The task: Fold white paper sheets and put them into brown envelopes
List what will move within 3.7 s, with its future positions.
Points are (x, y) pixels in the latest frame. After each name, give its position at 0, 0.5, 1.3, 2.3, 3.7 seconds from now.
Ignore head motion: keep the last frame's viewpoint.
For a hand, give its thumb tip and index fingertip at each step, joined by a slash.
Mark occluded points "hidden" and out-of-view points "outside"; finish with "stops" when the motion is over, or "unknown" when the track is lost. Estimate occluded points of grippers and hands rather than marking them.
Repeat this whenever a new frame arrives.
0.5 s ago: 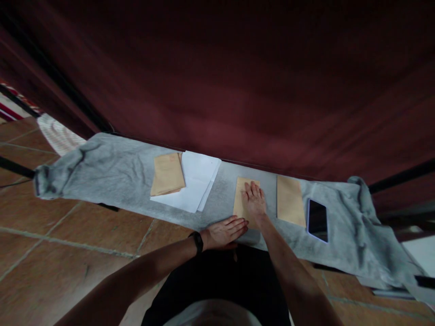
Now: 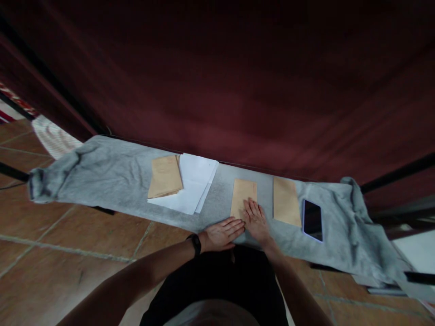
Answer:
brown envelope: (243, 199) (243, 199) (243, 199) (243, 199) (259, 203)
left hand: (236, 246)/(245, 230) (242, 234)/(248, 225) (254, 198)/(256, 189) (238, 231)/(245, 220) (238, 230)/(243, 222)
right hand: (246, 214)/(245, 202) (247, 238)/(245, 223) (245, 237)/(243, 222) (246, 237)/(246, 221) (264, 222)/(262, 226)

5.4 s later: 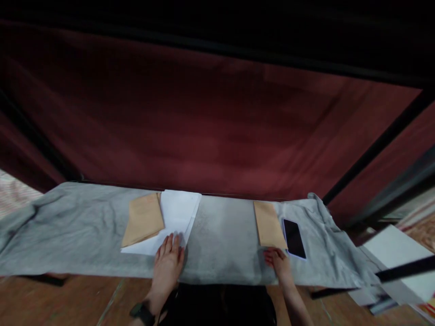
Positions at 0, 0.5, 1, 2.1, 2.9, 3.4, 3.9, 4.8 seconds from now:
white paper sheet: (175, 217) (176, 220) (176, 221) (227, 240) (228, 239) (229, 217) (226, 231) (225, 238)
left hand: (181, 249)/(179, 238) (175, 246)/(177, 244) (174, 241)/(177, 239) (210, 241)/(208, 229) (213, 228)/(207, 231) (210, 205)/(204, 209) (208, 241)/(203, 245) (227, 248)/(226, 236)
right hand: (269, 251)/(269, 252) (267, 257)/(265, 254) (266, 258)/(264, 255) (245, 245)/(245, 245) unknown

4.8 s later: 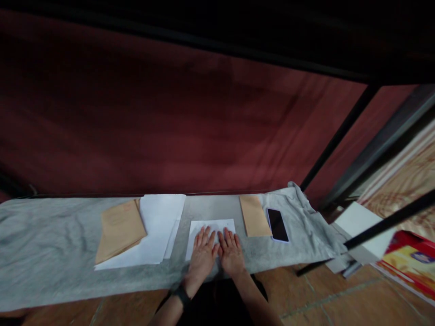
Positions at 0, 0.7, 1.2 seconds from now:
left hand: (215, 245)/(214, 234) (206, 242)/(207, 229) (209, 240)/(207, 228)
right hand: (219, 247)/(219, 234) (209, 235)/(210, 225) (225, 239)/(229, 226)

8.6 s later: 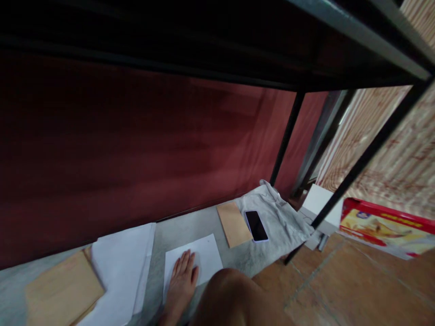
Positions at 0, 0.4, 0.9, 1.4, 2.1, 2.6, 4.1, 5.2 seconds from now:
left hand: (195, 267)/(195, 254) (197, 268)/(196, 254) (196, 265)/(198, 249) (179, 271)/(175, 256) (183, 267)/(178, 253) (191, 277)/(190, 259) (200, 310)/(198, 283) (200, 266)/(195, 252)

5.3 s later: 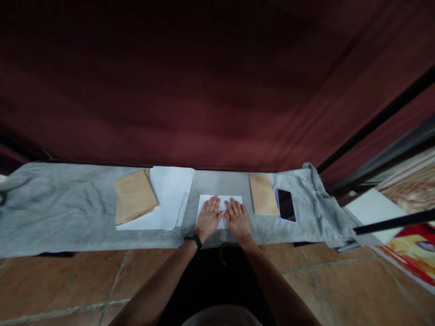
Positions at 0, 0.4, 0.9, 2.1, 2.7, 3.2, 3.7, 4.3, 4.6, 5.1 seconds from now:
left hand: (223, 212)/(219, 201) (208, 210)/(203, 197) (200, 213)/(197, 201) (201, 230)/(207, 220) (206, 227)/(212, 219) (212, 221)/(212, 215) (204, 212)/(204, 196) (221, 214)/(225, 202) (214, 210)/(212, 198) (221, 212)/(220, 200)
right hand: (227, 213)/(226, 202) (226, 213)/(229, 201) (229, 212)/(234, 201) (237, 231)/(240, 218) (224, 227)/(219, 217) (234, 216)/(231, 213) unknown

